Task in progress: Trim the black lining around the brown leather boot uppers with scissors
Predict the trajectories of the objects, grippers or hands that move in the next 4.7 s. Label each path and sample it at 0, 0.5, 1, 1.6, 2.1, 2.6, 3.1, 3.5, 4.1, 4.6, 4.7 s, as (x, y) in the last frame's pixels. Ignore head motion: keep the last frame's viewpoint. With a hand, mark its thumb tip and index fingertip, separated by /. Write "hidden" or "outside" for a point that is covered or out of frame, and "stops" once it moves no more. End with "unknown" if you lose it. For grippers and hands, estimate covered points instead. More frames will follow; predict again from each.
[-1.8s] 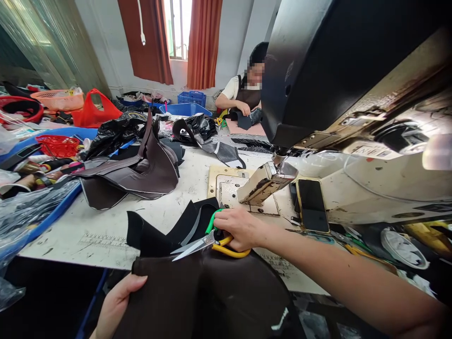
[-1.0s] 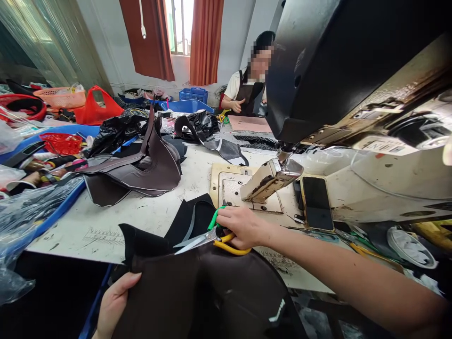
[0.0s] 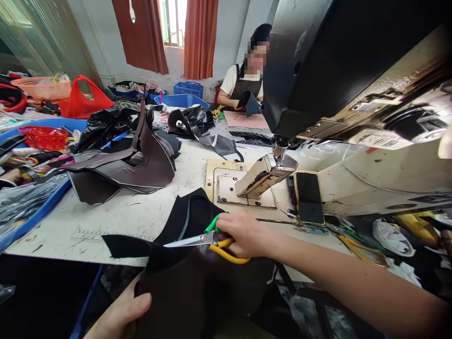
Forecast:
scissors with green and yellow handles: (210, 239) (195, 264) (222, 235) (219, 229) (216, 229) (225, 210) (236, 200) (244, 194) outside (242, 325) (239, 322)
brown leather boot upper with black lining: (187, 273) (189, 273) (193, 276) (198, 280) (200, 278) (203, 271) (199, 237) (196, 217) (199, 224) stops
left hand: (152, 292)/(162, 258) (185, 271)/(183, 254) unknown
right hand: (227, 239)/(226, 237) (221, 270)/(215, 260) (242, 231)/(236, 229) (235, 220)/(231, 221) (228, 213)/(227, 218) (235, 206)/(237, 209) unknown

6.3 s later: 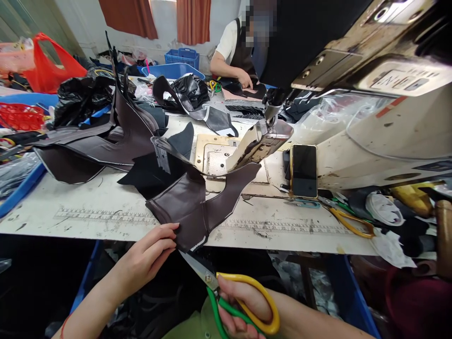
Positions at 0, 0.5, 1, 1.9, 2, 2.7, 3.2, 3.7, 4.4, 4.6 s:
scissors with green and yellow handles: (215, 284) (207, 279) (201, 280) (199, 269) (200, 269) (185, 274) (171, 270) (155, 266) (142, 260) (144, 257)
brown leather boot upper with black lining: (186, 200) (184, 200) (185, 203) (186, 204) (187, 207) (179, 220) (173, 219) (167, 217) (164, 215) (164, 214)
left hand: (168, 248)/(176, 248) (166, 249)/(174, 249) (168, 251)/(176, 251) (163, 241)/(161, 243) (162, 245)/(162, 251) (157, 275)/(157, 282) (144, 282)/(141, 295) (140, 285)/(146, 289) (127, 294)/(139, 294) (106, 304)/(113, 314)
right hand: (217, 273)/(232, 328) (206, 271)/(220, 322) (206, 269)/(213, 322) (199, 257)/(206, 308) (200, 260)/(211, 312) (187, 261)/(195, 311) (172, 257)/(179, 305) (159, 253)/(158, 302) (151, 242)/(138, 291) (151, 238)/(146, 289)

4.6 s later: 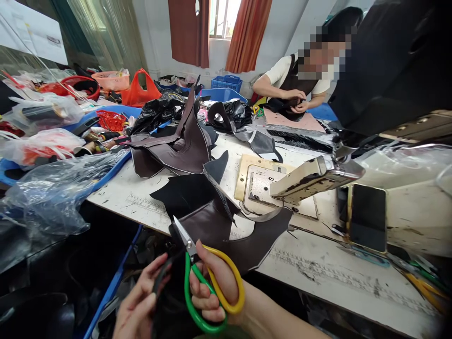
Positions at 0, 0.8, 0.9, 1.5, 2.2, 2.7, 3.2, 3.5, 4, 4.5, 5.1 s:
scissors with green and yellow handles: (194, 256) (243, 304) (255, 309) (277, 324) (279, 328) (286, 207) (304, 277) (361, 327) (291, 314) (291, 320) (290, 327)
brown leather boot upper with black lining: (213, 221) (223, 231) (229, 232) (238, 232) (233, 231) (218, 241) (222, 242) (231, 246) (232, 228) (225, 226) (226, 226)
left hand: (159, 286)/(160, 298) (211, 281)/(209, 276) (221, 284)/(211, 275) (248, 283)/(228, 272) (237, 283)/(220, 271) unknown
right hand: (198, 240)/(197, 286) outside/(258, 309) outside/(273, 316) outside outside (283, 215)/(291, 209) (273, 272)/(275, 263) (336, 335)/(339, 323) outside unknown

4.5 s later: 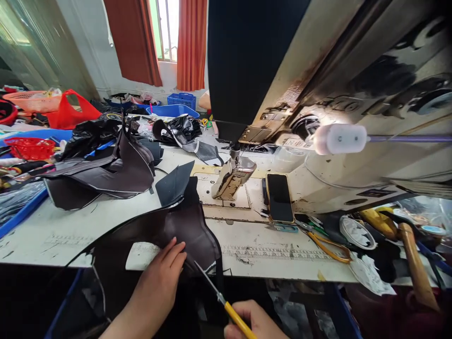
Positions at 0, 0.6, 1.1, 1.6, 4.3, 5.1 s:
scissors with green and yellow handles: (229, 309) (226, 317) (219, 317) (219, 310) (189, 296) (182, 290)
brown leather boot upper with black lining: (166, 240) (164, 240) (165, 237) (166, 236) (153, 232) (152, 236)
left hand: (171, 268)/(185, 256) (181, 262)/(185, 258) (184, 260)/(185, 258) (185, 265)/(185, 258) (135, 248)/(135, 234) (152, 276)/(155, 286)

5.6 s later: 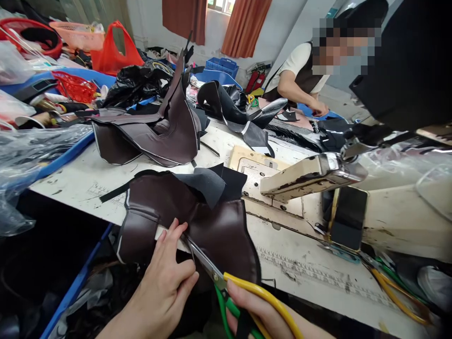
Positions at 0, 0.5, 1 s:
scissors with green and yellow handles: (222, 282) (219, 275) (211, 270)
left hand: (190, 271)/(186, 286) (185, 276)/(183, 287) (179, 271)/(165, 292)
right hand: (230, 282)/(233, 332) (220, 269)/(225, 312) (212, 263)/(223, 313)

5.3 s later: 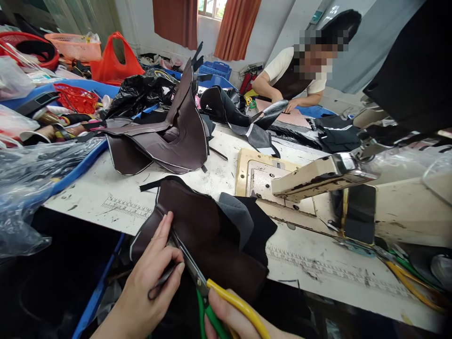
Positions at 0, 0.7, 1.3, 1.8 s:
scissors with green and yellow handles: (203, 287) (204, 266) (187, 245) (187, 232)
brown leather boot upper with black lining: (201, 235) (194, 226) (192, 221) (184, 209)
left hand: (178, 263)/(181, 267) (176, 262)/(178, 272) (170, 273)/(174, 283) (165, 276)/(169, 285)
right hand: (209, 289)/outside (206, 252)/(217, 313) (191, 237)/(194, 281) (191, 219)/(196, 260)

